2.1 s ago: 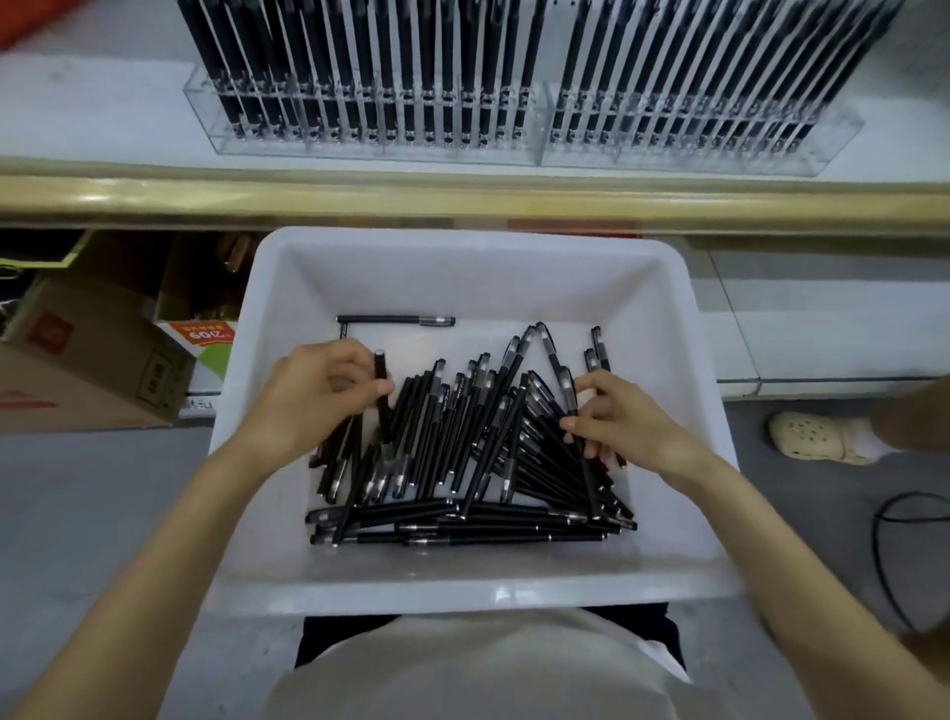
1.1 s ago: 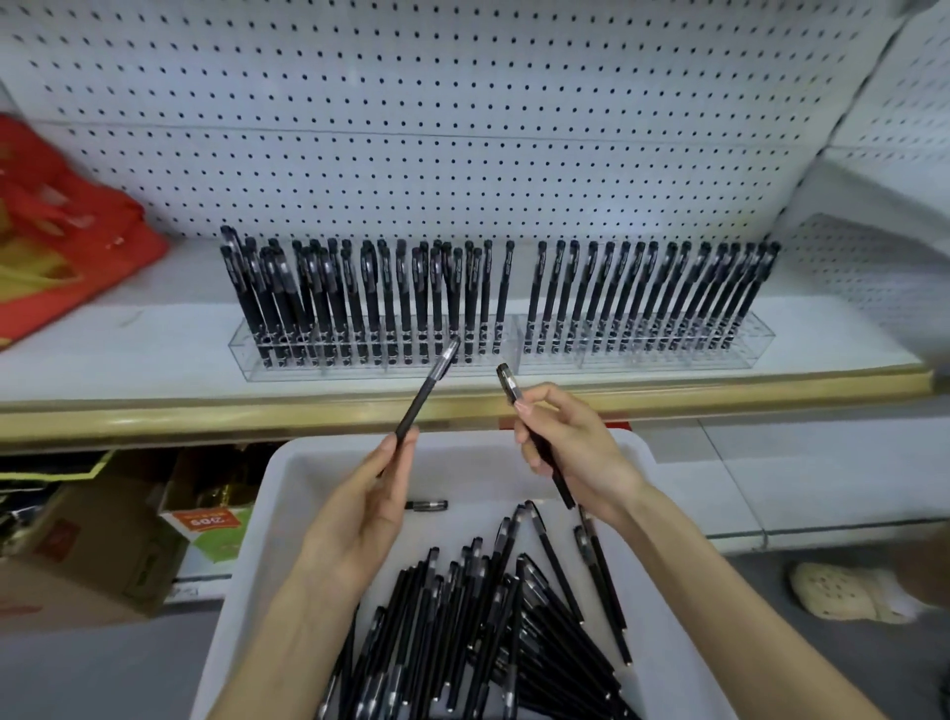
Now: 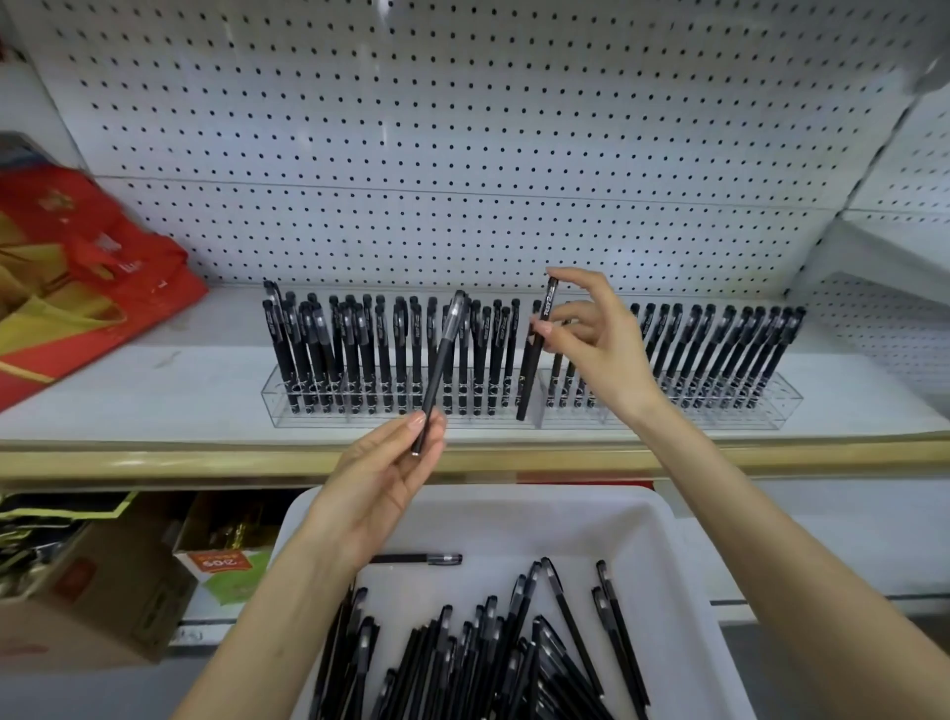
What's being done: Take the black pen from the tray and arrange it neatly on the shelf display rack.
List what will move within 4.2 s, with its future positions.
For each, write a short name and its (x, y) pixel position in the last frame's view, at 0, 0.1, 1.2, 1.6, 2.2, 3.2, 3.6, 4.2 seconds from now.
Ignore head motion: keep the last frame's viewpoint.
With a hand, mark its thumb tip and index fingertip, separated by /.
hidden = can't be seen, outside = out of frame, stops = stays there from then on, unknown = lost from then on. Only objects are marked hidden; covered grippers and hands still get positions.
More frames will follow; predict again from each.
black capped pen: (536, 349) (537, 340) (510, 355) stops
black capped pen: (439, 374) (433, 367) (430, 380) (444, 380) (520, 385) (535, 352) (528, 361) (526, 364)
left hand: (426, 426)/(442, 411) (422, 421)/(438, 407) (424, 427)/(438, 414) (440, 428)/(454, 415) (505, 440)/(522, 431) (497, 426)/(466, 401) (494, 428)/(461, 405) (495, 437)/(467, 396)
right hand: (537, 324)/(550, 271) (539, 319)/(554, 270) (513, 348)/(519, 305) (521, 337)/(532, 293) (530, 338)/(525, 303) (535, 332)/(545, 298) (530, 349)/(536, 306) (540, 362)/(546, 310)

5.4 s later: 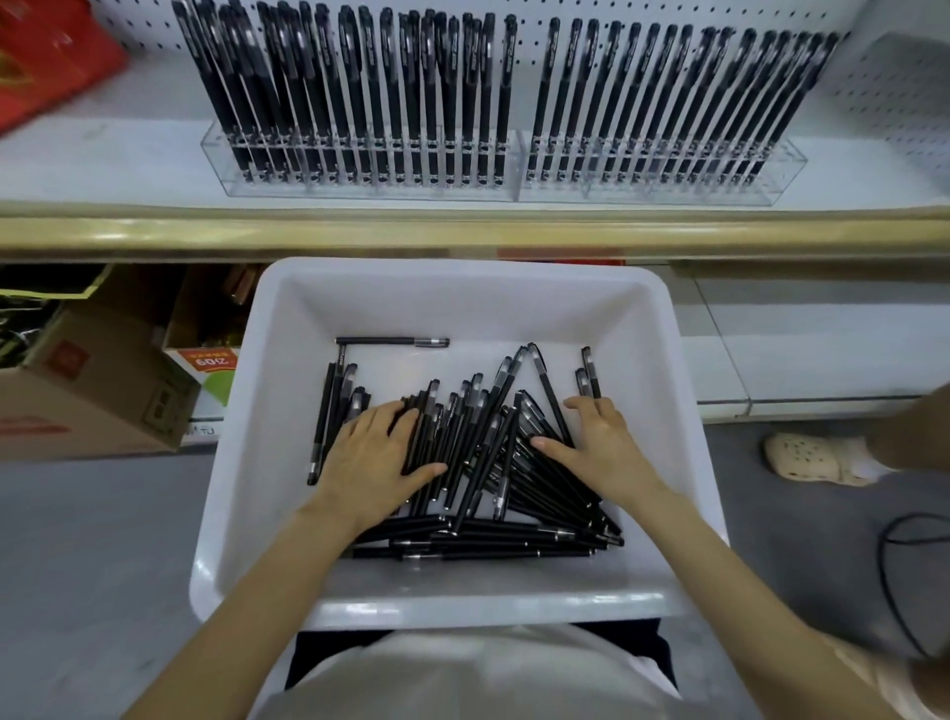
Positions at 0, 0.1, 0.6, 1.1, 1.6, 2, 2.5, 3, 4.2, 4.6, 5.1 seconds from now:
black capped pen: (595, 425) (595, 425) (595, 425) (564, 442) (563, 455) (568, 464) (557, 433) (533, 323) (572, 70) (548, 112) (544, 114)
black capped pen: hidden hidden hidden hidden (397, 454) (402, 456) (404, 384) (433, 263) (470, 145) (468, 150) (477, 152)
left hand: (444, 459)/(415, 400) (443, 457)/(413, 400) (443, 445)/(411, 392) (437, 449)/(400, 397) (433, 449)/(416, 429) (430, 454)/(416, 442) (423, 369)/(424, 361) (407, 250)/(405, 237) (481, 182)/(483, 182) (472, 187)/(475, 180) (478, 196)/(483, 191)
right hand: (533, 439)/(564, 398) (535, 435)/(567, 396) (525, 436)/(558, 387) (523, 440)/(548, 405) (532, 433)/(547, 431) (530, 444)/(543, 447) (534, 410)/(536, 387) (527, 294)/(524, 235) (567, 32)/outside (540, 94)/(553, 28) (547, 81)/(562, 5)

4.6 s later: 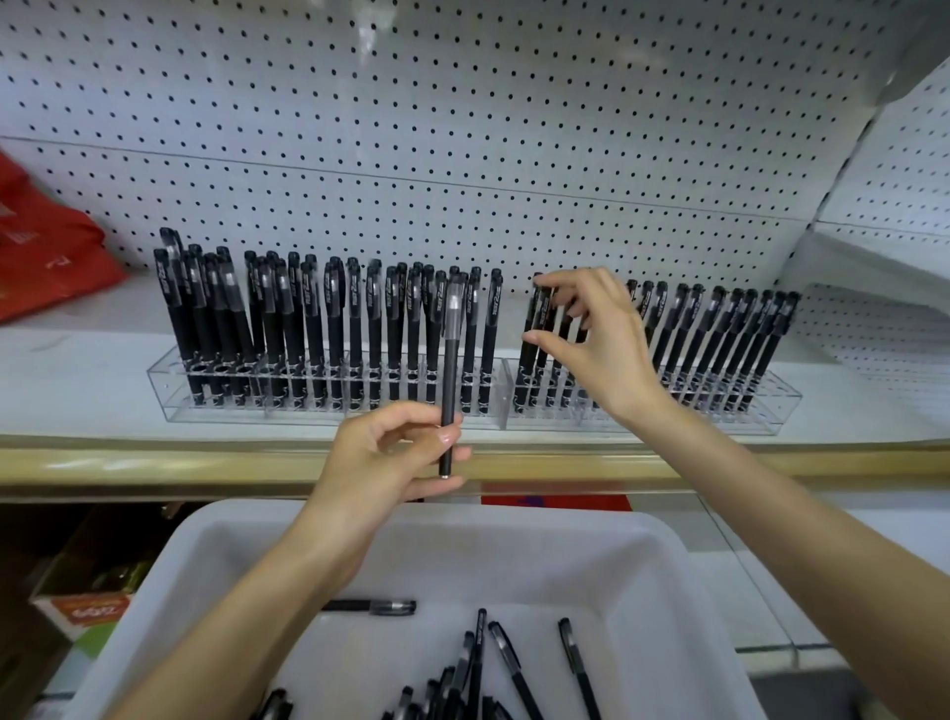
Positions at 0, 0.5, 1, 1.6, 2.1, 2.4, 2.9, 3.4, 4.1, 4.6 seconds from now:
black capped pen: (450, 379) (460, 380) (516, 387) (600, 293) (551, 344) (545, 347) stops
left hand: (453, 432)/(456, 421) (460, 441)/(466, 435) (514, 449)/(500, 438) (523, 435)/(497, 382) (519, 446)/(499, 390) (519, 448)/(500, 391) (529, 434)/(523, 365) outside/(426, 653) outside outside
right hand: (525, 334)/(535, 281) (532, 324)/(544, 265) (527, 338)/(532, 300) (625, 246)/(661, 222) (552, 315)/(568, 286) (548, 321)/(563, 282) (556, 325)/(569, 258) (514, 703)/(510, 603) (564, 716)/(595, 673) (578, 706)/(596, 672)

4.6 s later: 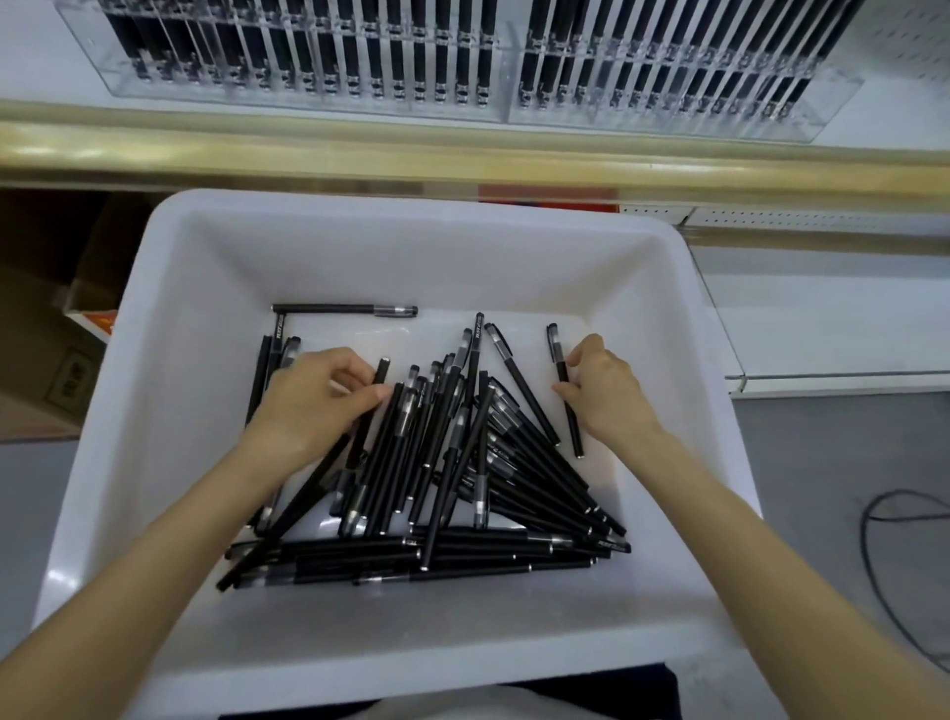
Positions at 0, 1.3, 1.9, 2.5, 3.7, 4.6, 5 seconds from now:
black capped pen: (566, 390) (583, 242) outside (594, 15) hidden (582, 20) (582, 20)
black capped pen: (364, 425) (452, 169) (506, 47) (508, 36) (586, 27) outside outside
left hand: (391, 384)/(377, 388) (410, 198)/(420, 204) (516, 116)/(518, 101) (520, 107)/(511, 91) (593, 118)/(579, 98) (556, 128)/(525, 62) (543, 131)/(523, 58)
right hand: (559, 381)/(578, 360) (597, 184)/(610, 89) outside outside outside outside outside

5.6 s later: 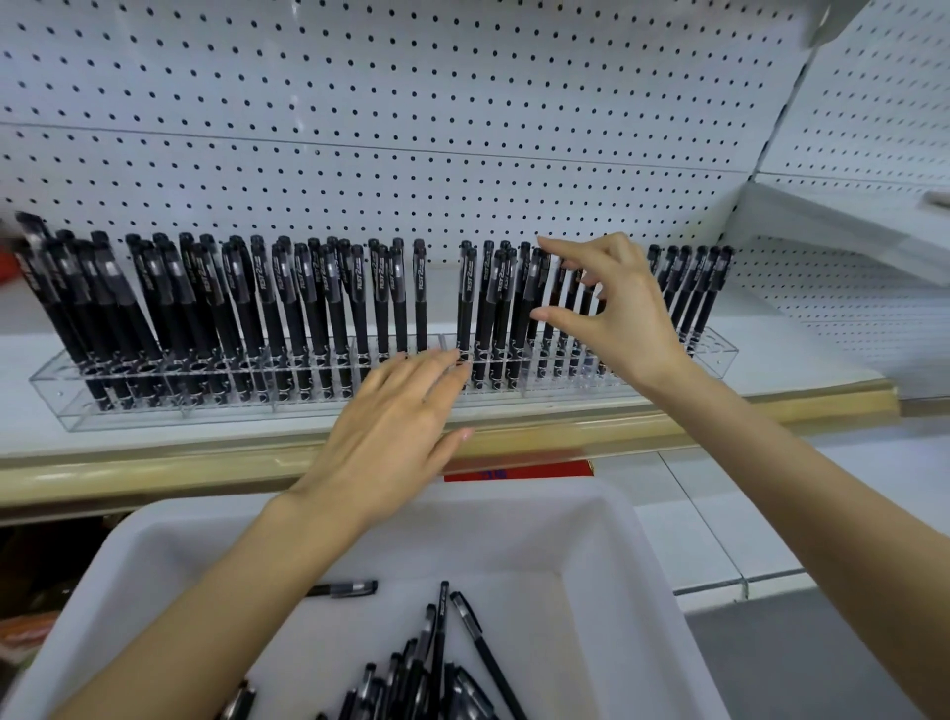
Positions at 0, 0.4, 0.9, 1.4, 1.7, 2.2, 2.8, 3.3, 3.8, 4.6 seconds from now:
black capped pen: hidden hidden outside outside outside outside outside (460, 708) (453, 711) (539, 543)
black capped pen: hidden hidden hidden hidden outside outside outside outside outside (429, 631)
left hand: (463, 435)/(453, 373) (461, 479)/(460, 404) outside/(370, 708) outside outside/(345, 711) (366, 716)/outside (356, 661)/(353, 654) (386, 653)/(391, 632) (386, 662)/(383, 635) (449, 572)/(452, 545)
right hand: (534, 307)/(542, 234) (535, 385)/(543, 313) outside/(508, 691) outside outside (433, 710)/outside (432, 670)/(441, 690) (426, 700)/(403, 677) (419, 714)/(412, 699) (597, 522)/(581, 490)

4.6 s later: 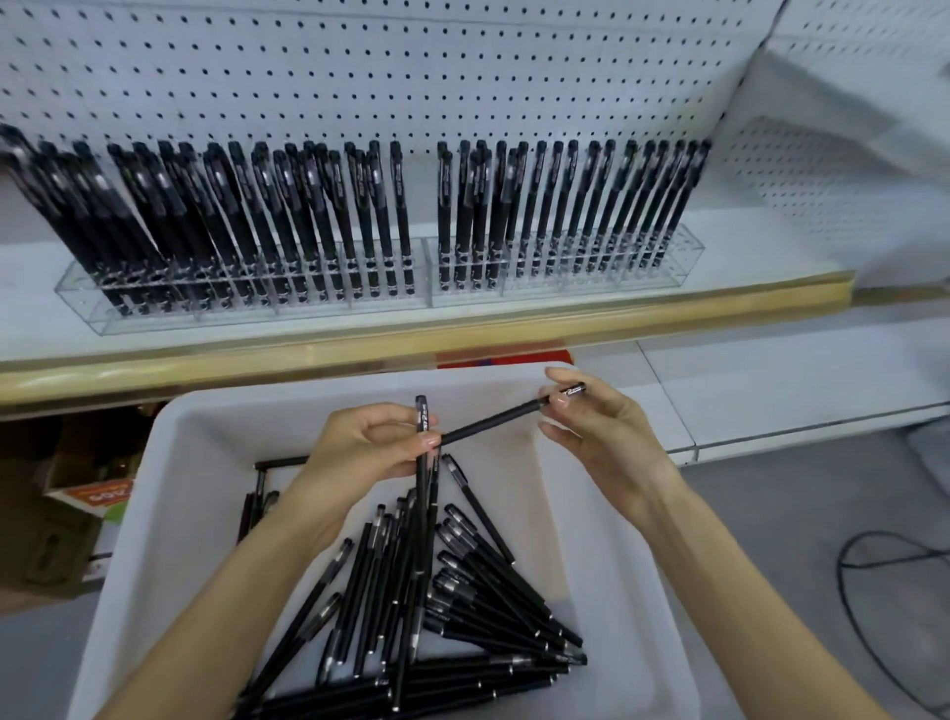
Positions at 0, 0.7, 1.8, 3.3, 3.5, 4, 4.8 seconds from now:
black capped pen: (508, 416) (585, 151) (517, 218) stops
black capped pen: (422, 478) (445, 348) (451, 313) (561, 157) (548, 187) (530, 218) (530, 218)
left hand: (436, 438)/(438, 419) (456, 305)/(459, 283) (451, 254)/(448, 254) (480, 306)/(454, 250) (478, 305)/(454, 251) (473, 310)/(446, 272) (409, 432)/(400, 360)
right hand: (554, 399)/(545, 375) (610, 118)/(649, 79) (538, 178)/(538, 143) (555, 138)/(592, 76) (541, 167)/(566, 110) (530, 203)/(544, 147) (497, 381)/(510, 326)

